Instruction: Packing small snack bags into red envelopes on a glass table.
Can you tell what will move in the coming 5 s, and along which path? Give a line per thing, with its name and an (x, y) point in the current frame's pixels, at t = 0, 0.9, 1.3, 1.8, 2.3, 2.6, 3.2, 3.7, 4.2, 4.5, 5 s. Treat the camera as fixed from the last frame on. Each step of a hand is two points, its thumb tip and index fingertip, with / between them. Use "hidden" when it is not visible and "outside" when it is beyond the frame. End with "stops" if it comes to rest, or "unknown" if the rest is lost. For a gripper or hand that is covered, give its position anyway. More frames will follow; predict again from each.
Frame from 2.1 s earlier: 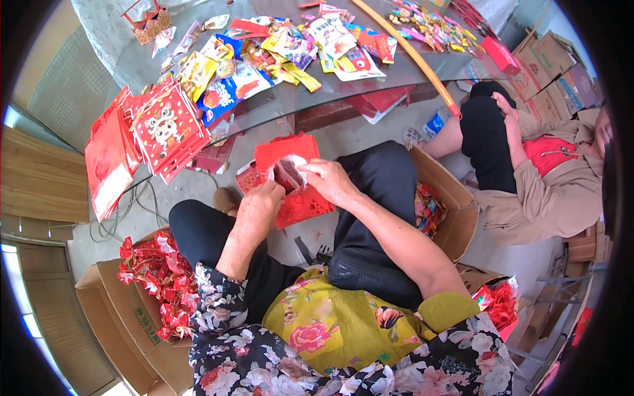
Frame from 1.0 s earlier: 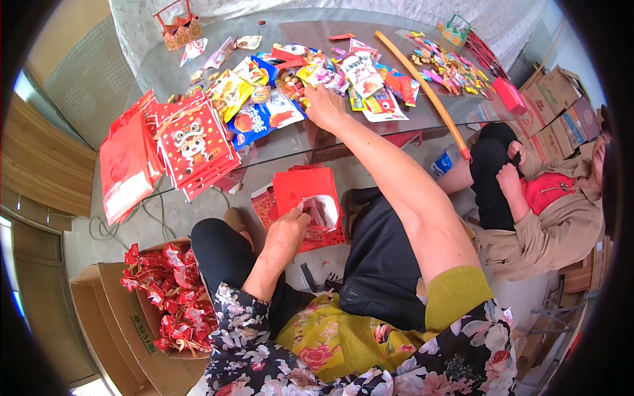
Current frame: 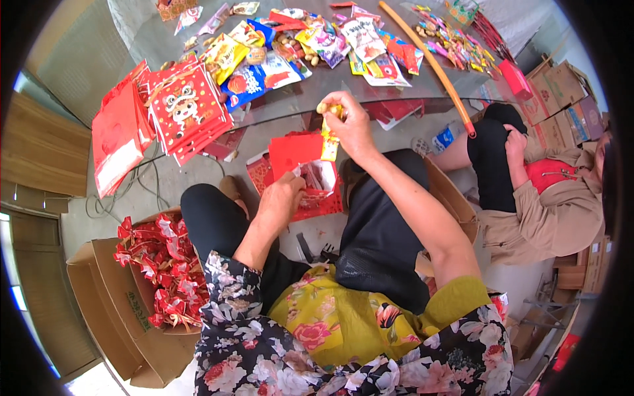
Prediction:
red foil gift pouch with white lining: (316, 181) (310, 186) (315, 175) (316, 171) (312, 171) (324, 160) (320, 154) (320, 157) (288, 173) (293, 181) (291, 185)
left hand: (301, 195)/(301, 188) (297, 199)/(297, 191) (271, 175)/(272, 165) (201, 180)/(204, 173) (221, 223)/(221, 220) (276, 269)/(277, 269) (284, 248)/(287, 251) (289, 250)/(291, 252) (202, 224)/(206, 225) (225, 174)/(228, 173) (277, 181)/(285, 173)
right hand: (328, 114)/(328, 105) (320, 164)/(320, 158) (330, 155)/(332, 154) (327, 149)/(327, 150) (325, 152)/(325, 153) (324, 149)/(323, 150) (319, 147)/(318, 148) (320, 148)/(319, 148) (297, 157)/(297, 157) (298, 163)/(299, 161) (289, 168)/(291, 164)

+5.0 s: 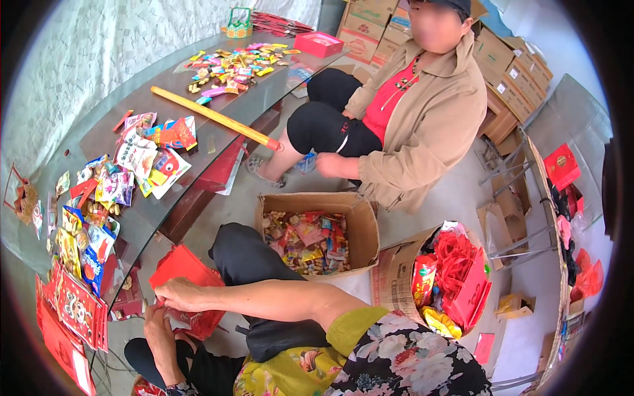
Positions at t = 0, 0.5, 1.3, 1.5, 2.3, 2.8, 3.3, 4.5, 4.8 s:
red foil gift pouch with white lining: (176, 314) (168, 312) (177, 310) (175, 308) (175, 310) (174, 314) (153, 311) stops
left hand: (165, 320)/(164, 310) (158, 328)/(157, 318) (164, 322)/(161, 314) (182, 327)/(174, 321) (178, 334)/(176, 329) stops
right hand: (166, 302)/(165, 298) (182, 298)/(180, 297) (178, 293)/(180, 288) (177, 288)/(179, 283) (176, 291)/(178, 287) (174, 296)/(178, 293) (155, 313)/(158, 310) (160, 328)/(164, 321) (160, 328)/(164, 322)

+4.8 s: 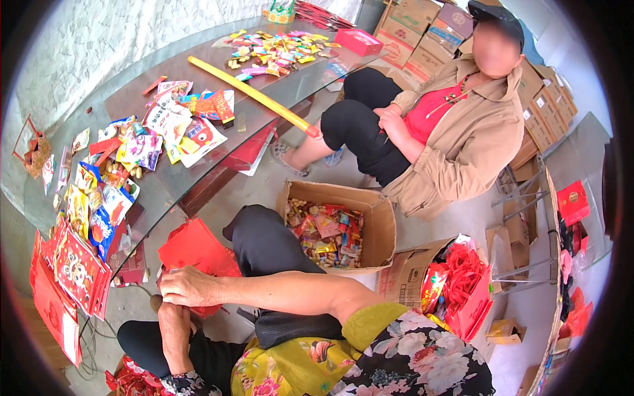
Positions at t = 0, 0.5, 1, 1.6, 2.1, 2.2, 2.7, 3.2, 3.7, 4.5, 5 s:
red foil gift pouch with white lining: (164, 277) (165, 273) (175, 263) (160, 260) (161, 262) (161, 262) (165, 258) (175, 256) (177, 257) (179, 260) (181, 263)
left hand: (184, 305)/(182, 300) (170, 288)/(169, 279) (171, 289)/(169, 278) (164, 285)/(163, 277) (167, 289)/(167, 282) (166, 290)/(166, 284) (166, 287)/(166, 280) (169, 289)/(169, 283) (169, 290)/(169, 284) (174, 292)/(175, 288) (176, 296)/(175, 290)
right hand: (168, 300)/(172, 294) (167, 285)/(165, 277) (166, 288)/(163, 280) (168, 290)/(156, 277) (170, 290)/(158, 279) (170, 292)/(158, 280) (169, 290)/(156, 278) (172, 289)/(160, 280) stops

